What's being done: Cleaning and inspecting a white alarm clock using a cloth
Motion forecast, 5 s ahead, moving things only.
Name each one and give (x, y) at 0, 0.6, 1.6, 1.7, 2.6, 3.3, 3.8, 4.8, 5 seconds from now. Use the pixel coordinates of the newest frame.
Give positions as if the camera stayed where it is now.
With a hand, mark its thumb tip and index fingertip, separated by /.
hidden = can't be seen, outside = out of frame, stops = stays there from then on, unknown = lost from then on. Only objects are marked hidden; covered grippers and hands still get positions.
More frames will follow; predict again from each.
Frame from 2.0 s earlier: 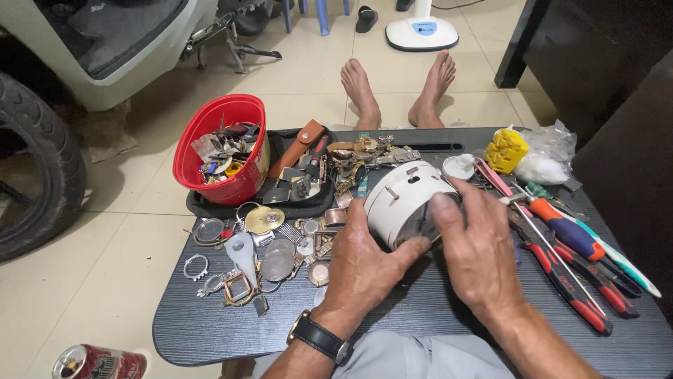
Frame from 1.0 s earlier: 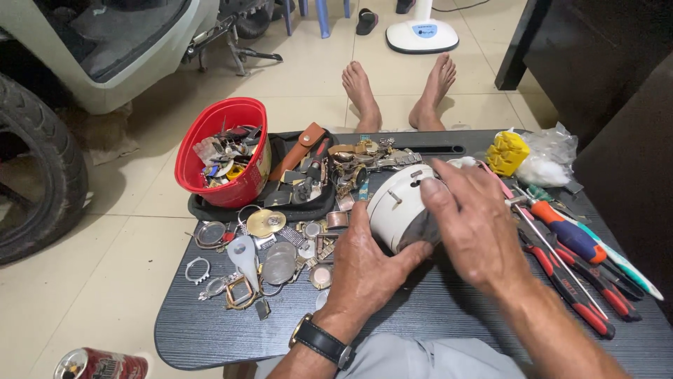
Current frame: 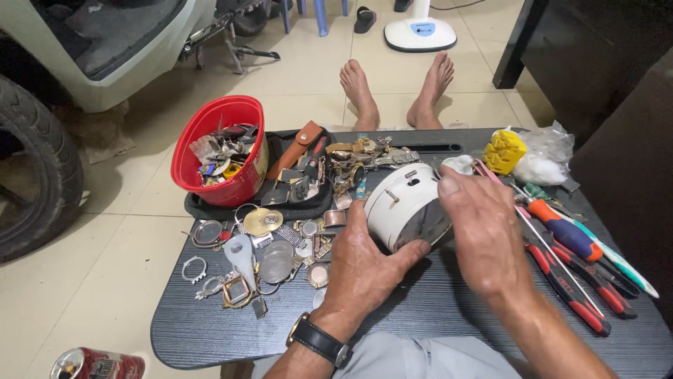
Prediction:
small gray and yellow cleaning cloth: hidden hidden hidden hidden hidden hidden hidden (414, 192) (440, 187)
left hand: (420, 249)/(380, 208) (426, 251)/(384, 213) (422, 250)/(380, 209) (422, 250)/(380, 211) (422, 248)/(380, 211) (428, 246)/(391, 209) (418, 247)/(376, 202) (421, 249)/(378, 189) (409, 252)/(383, 205)
right hand: (448, 190)/(438, 175) (452, 180)/(446, 179) (479, 187)/(449, 182) (477, 185)/(445, 178) (468, 202)/(443, 214) (452, 202)/(451, 181) (449, 197)/(449, 177) (391, 243)/(421, 185) (410, 223)/(444, 184)

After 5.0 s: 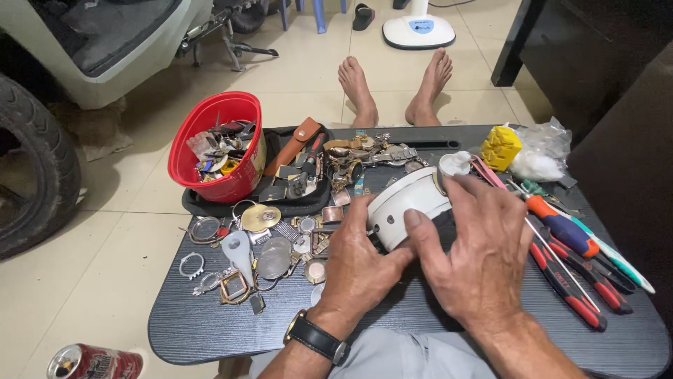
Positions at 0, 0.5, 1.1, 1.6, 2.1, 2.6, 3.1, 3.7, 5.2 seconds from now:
small gray and yellow cleaning cloth: (440, 184) (440, 183) (441, 181) (442, 180) (430, 172) hidden hidden hidden hidden
right hand: (409, 221)/(444, 182) (413, 214)/(442, 184) (410, 192)/(443, 202) (420, 190)/(434, 189) (414, 187)/(420, 182) (418, 178)/(427, 187) (419, 190)/(428, 186) (426, 194)/(437, 201) (455, 216)/(454, 212)

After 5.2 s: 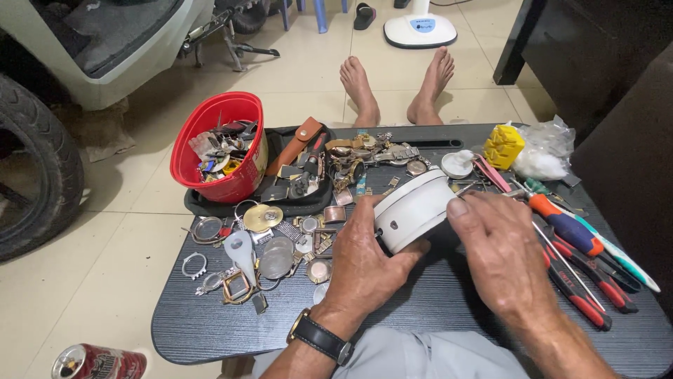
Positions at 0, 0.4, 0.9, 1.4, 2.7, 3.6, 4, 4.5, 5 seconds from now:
small gray and yellow cleaning cloth: hidden hidden (437, 205) (414, 200) (441, 175) (420, 196) (393, 217) (393, 209) (443, 173)
left hand: (421, 247)/(391, 204) (422, 246)/(388, 202) (418, 249)/(389, 202) (409, 241)/(391, 202) (411, 241)/(387, 209) (411, 249)/(385, 209) (408, 238)/(384, 208) (412, 242)/(386, 204) (421, 248)/(391, 208)
right hand: (457, 213)/(457, 209) (459, 202)/(453, 200) (440, 224)/(441, 202) (398, 251)/(422, 196) (408, 204)/(445, 177) (389, 245)/(425, 188) (393, 258)/(394, 214) (386, 219)/(417, 162) (445, 178)/(432, 164)

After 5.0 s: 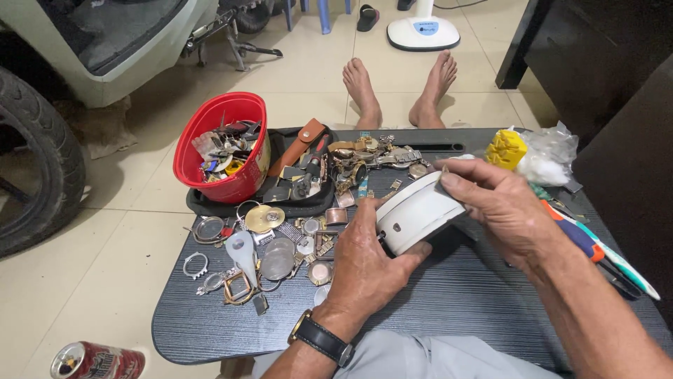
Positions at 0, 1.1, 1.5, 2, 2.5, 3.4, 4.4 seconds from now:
white round alarm clock: (420, 214) (425, 216) (419, 208) (402, 196) (400, 208) stops
small gray and yellow cleaning cloth: (445, 176) (469, 191) (442, 171) (435, 165) (400, 195) (416, 210) (400, 223)
left hand: (422, 251)/(392, 210) (429, 247)/(397, 203) (429, 248)/(386, 198) (406, 229)/(364, 187) (424, 241)/(365, 186) (424, 244)/(380, 207) (418, 242)/(376, 209)
right hand: (447, 182)/(434, 167) (485, 182)/(472, 180) (447, 173)/(450, 143) (446, 167)/(430, 154) (403, 198)/(406, 168) (419, 206)/(415, 163) (407, 218)/(433, 171)

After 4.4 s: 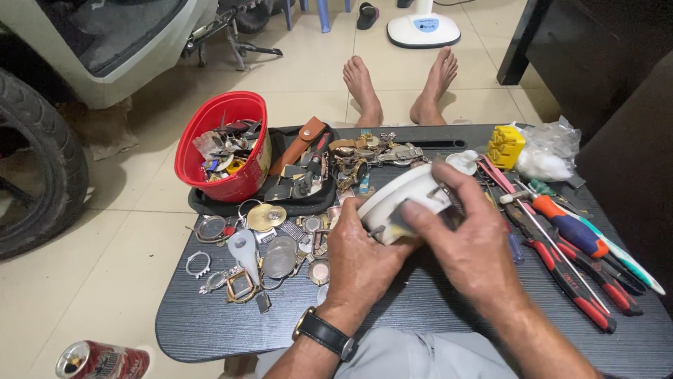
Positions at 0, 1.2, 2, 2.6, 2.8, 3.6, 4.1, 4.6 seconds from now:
small gray and yellow cleaning cloth: (401, 220) (436, 188) hidden hidden hidden hidden hidden (439, 200)
right hand: (408, 215)/(434, 167) (436, 170)/(440, 180) (445, 187)/(429, 181) (449, 173)/(435, 196) (449, 165)/(439, 205) (457, 194)/(440, 184) (461, 195)/(440, 178) (449, 228)/(440, 196)

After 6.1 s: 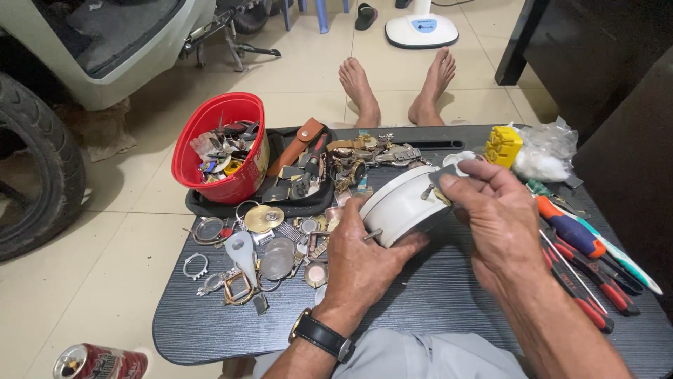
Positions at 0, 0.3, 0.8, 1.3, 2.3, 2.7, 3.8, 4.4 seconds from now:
small gray and yellow cleaning cloth: (443, 182) (440, 177) (442, 193) (451, 165) (437, 180) (426, 178) (423, 180) (442, 196)
right hand: (447, 184)/(460, 163) (448, 171)/(449, 157) (446, 184)/(451, 189) (460, 162)/(472, 137) (441, 180)/(444, 176) (433, 193)/(424, 178) (439, 208)/(419, 182) (437, 232)/(443, 193)

